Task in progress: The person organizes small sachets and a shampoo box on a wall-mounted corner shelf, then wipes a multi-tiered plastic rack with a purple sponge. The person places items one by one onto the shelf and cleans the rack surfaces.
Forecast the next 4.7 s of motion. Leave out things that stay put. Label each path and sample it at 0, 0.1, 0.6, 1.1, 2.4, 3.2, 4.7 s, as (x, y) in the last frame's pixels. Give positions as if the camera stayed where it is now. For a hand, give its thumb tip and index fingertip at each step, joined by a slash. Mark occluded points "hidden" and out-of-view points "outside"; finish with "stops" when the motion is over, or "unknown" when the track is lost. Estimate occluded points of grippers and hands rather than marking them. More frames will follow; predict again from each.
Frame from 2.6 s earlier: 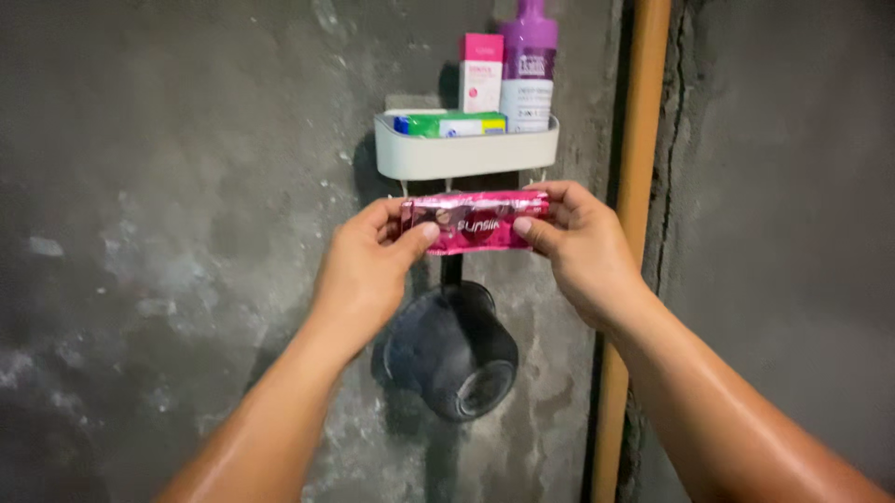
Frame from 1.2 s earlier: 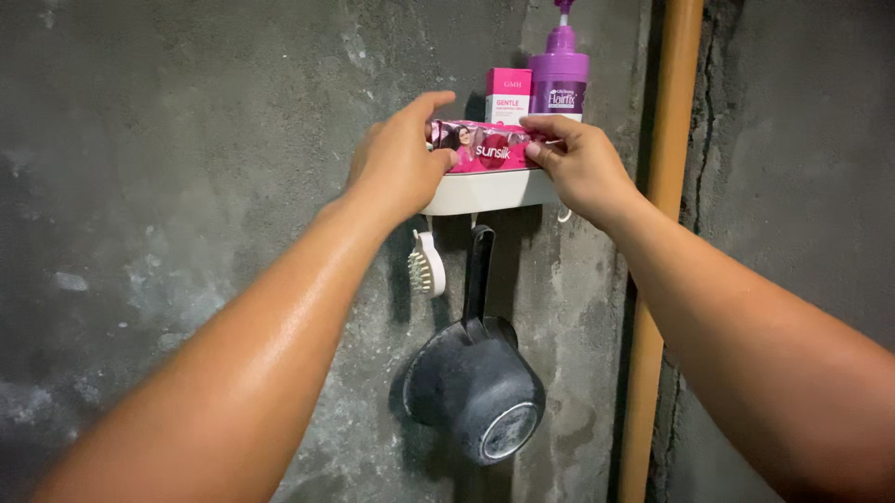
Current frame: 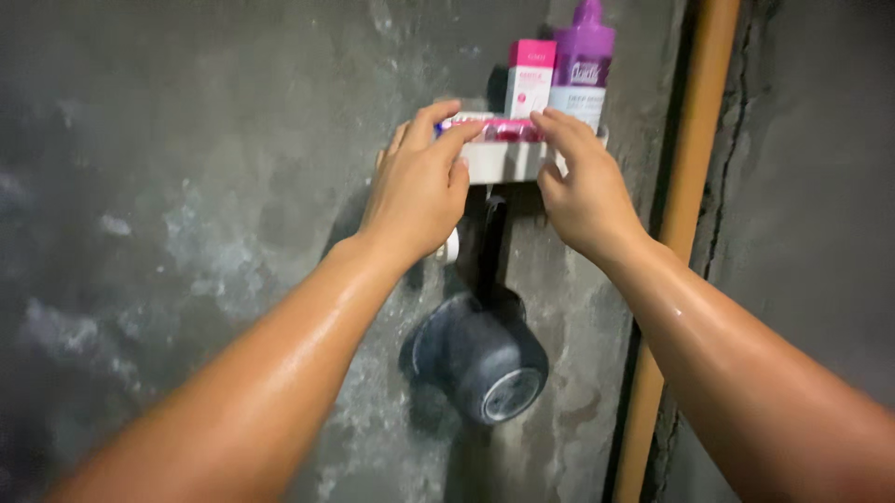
left hand: (459, 165)/(476, 130) (455, 185)/(470, 153) (403, 364)/(416, 329) outside unknown
right hand: (549, 169)/(536, 117) (538, 184)/(526, 134) (458, 366)/(443, 329) outside unknown

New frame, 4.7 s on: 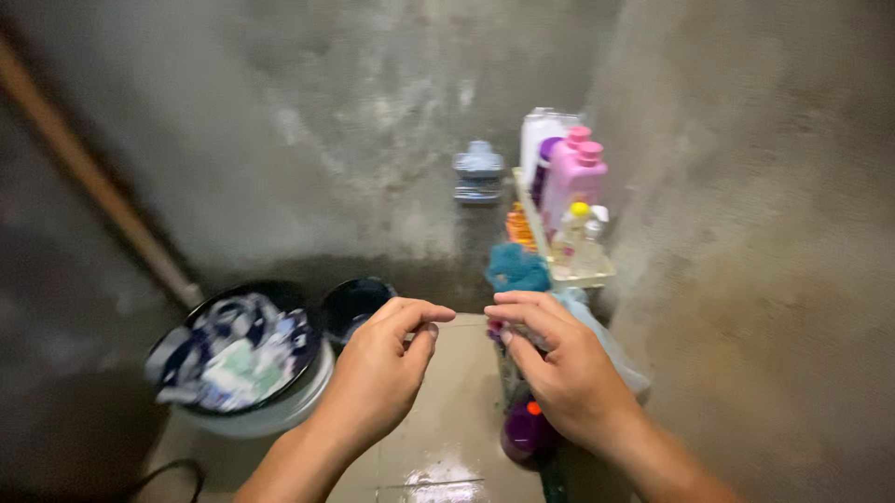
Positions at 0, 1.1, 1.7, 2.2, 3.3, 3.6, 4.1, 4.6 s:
left hand: (427, 335)/(444, 321) (512, 172)/(525, 171) (563, 142)/(574, 143) (547, 153)/(557, 153) (532, 194)/(538, 194) (495, 187)/(502, 185) (397, 232)/(404, 229) (371, 265)/(381, 261)
right hand: (510, 339)/(490, 315) (620, 202)/(619, 191) (643, 160)/(639, 153) (623, 173)/(625, 167) (586, 200)/(588, 194) (554, 183)/(553, 178) (458, 235)/(458, 226) (431, 289)/(433, 279)

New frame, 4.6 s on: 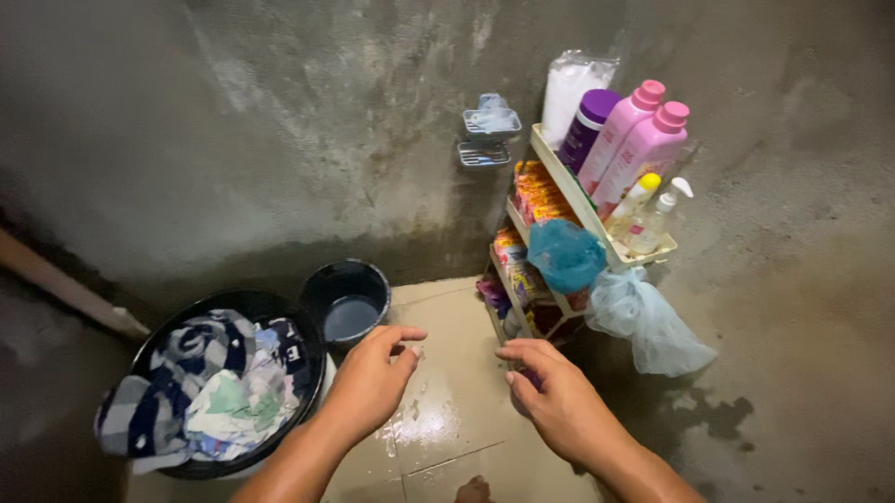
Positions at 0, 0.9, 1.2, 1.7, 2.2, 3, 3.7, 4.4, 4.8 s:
left hand: (415, 352)/(421, 336) (551, 289)/(552, 281) (573, 277)/(576, 272) (570, 281)/(574, 279) (561, 307)/(563, 304) (542, 347)/(546, 336) (547, 321)/(548, 310) (559, 332)/(565, 324) (533, 329)/(533, 325)
right hand: (510, 379)/(502, 356) (614, 330)/(604, 309) (622, 330)/(613, 308) (606, 316)/(606, 302) (579, 332)/(580, 320) (562, 341)/(566, 336) (569, 337)/(572, 334) stops

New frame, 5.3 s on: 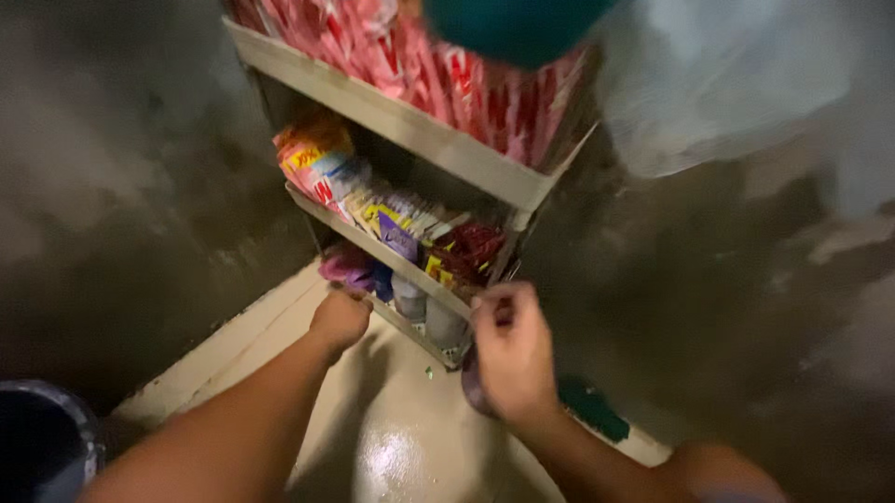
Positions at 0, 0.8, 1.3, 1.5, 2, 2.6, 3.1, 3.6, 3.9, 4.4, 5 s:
purple scrub brush: hidden hidden (367, 292) (375, 299) (449, 305) (512, 267) (544, 237) (419, 168) (504, 193) (494, 190) (514, 282)
left hand: (367, 303)/(365, 302) (378, 311)/(372, 305) (363, 288)/(357, 282) (363, 289)/(337, 294) (397, 314)/(416, 302) (552, 302)/(501, 278) (555, 271)/(512, 197) (448, 173)/(423, 136) (500, 228)/(479, 158) (499, 225)/(467, 172) (494, 303)/(506, 295)
right hand: (472, 304)/(481, 299) (458, 373)/(449, 356) (434, 374)/(428, 353) (447, 349)/(445, 328) (532, 272)/(554, 228) (556, 266)/(574, 227) (548, 263)/(543, 220) (528, 263)/(535, 223) (530, 261)/(536, 224) (529, 269)/(537, 227) (530, 350)/(558, 284)

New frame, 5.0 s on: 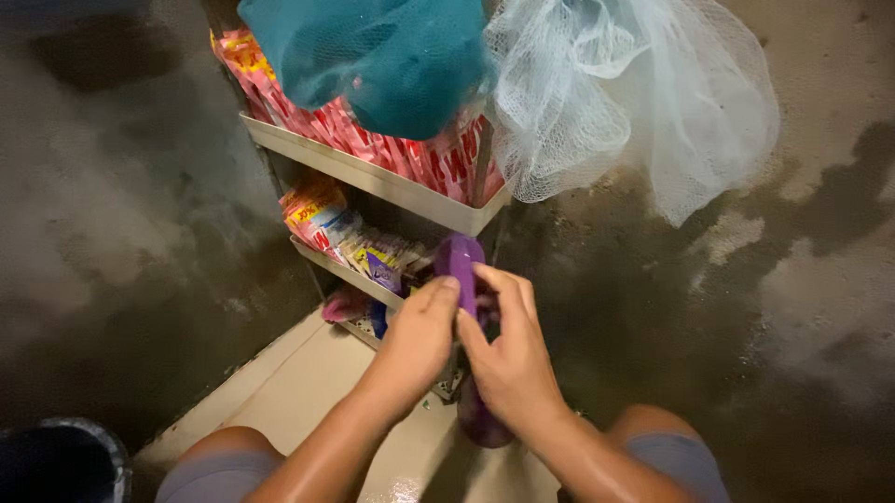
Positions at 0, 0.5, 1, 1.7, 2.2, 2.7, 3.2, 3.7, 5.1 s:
purple scrub brush: (460, 272) (496, 276) (492, 251) (492, 246) (509, 220) (509, 228) (499, 235) (488, 256) (465, 235)
left hand: (449, 286)/(461, 287) (444, 213)/(471, 229) (452, 188)/(481, 224) (463, 186)/(492, 224) (466, 192)/(480, 216) (467, 193)/(482, 217) (463, 193)/(485, 222) (466, 187)/(484, 225) (428, 208)/(474, 227)
right hand: (469, 311)/(483, 269) (504, 274)/(512, 244) (507, 233)/(507, 210) (503, 228)/(498, 208) (539, 196)/(533, 185) (538, 192)/(537, 181) (530, 214)/(527, 205) (520, 234)/(516, 225) (462, 254)/(468, 204)

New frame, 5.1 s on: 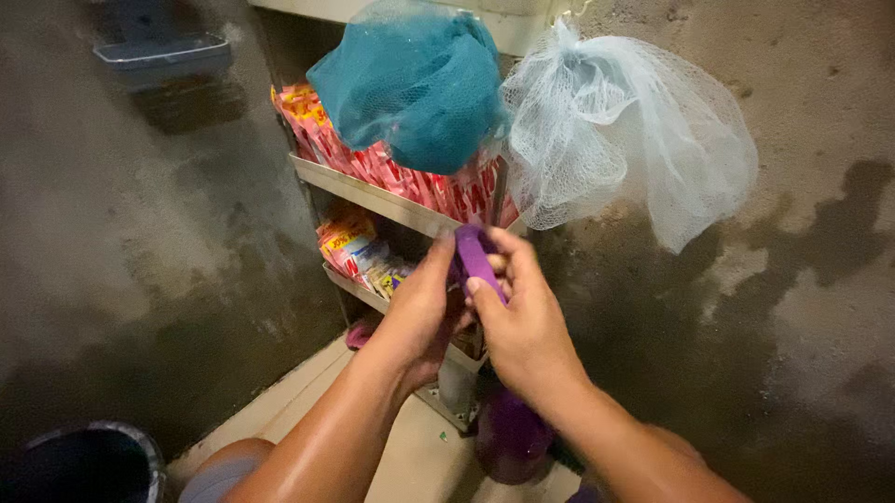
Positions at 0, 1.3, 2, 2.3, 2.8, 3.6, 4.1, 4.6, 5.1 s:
purple scrub brush: (477, 264) (532, 193) (609, 151) (544, 56) outside (543, 181) (383, 284) outside outside
teal mesh bath scrubber: (413, 88) (433, 94) (400, 145) (479, 180) (497, 164) (464, 310) (337, 376) outside outside
pale blue mesh net: (625, 133) (625, 133) (625, 133) (625, 133) (575, 81) (591, 185) (455, 235) outside outside
left hand: (445, 240)/(486, 258) (423, 52)/(430, 9) (397, 61)/(372, 36) (482, 106)/outside (490, 83)/outside (478, 242)/(480, 192) (312, 320)/(293, 285) outside outside
right hand: (473, 280)/(480, 237) (557, 218)/(578, 150) (650, 176)/(662, 101) (605, 73)/(572, 61) (708, 2)/(642, 4) (588, 201)/(538, 184) (430, 284)/(392, 255) (44, 443)/outside outside

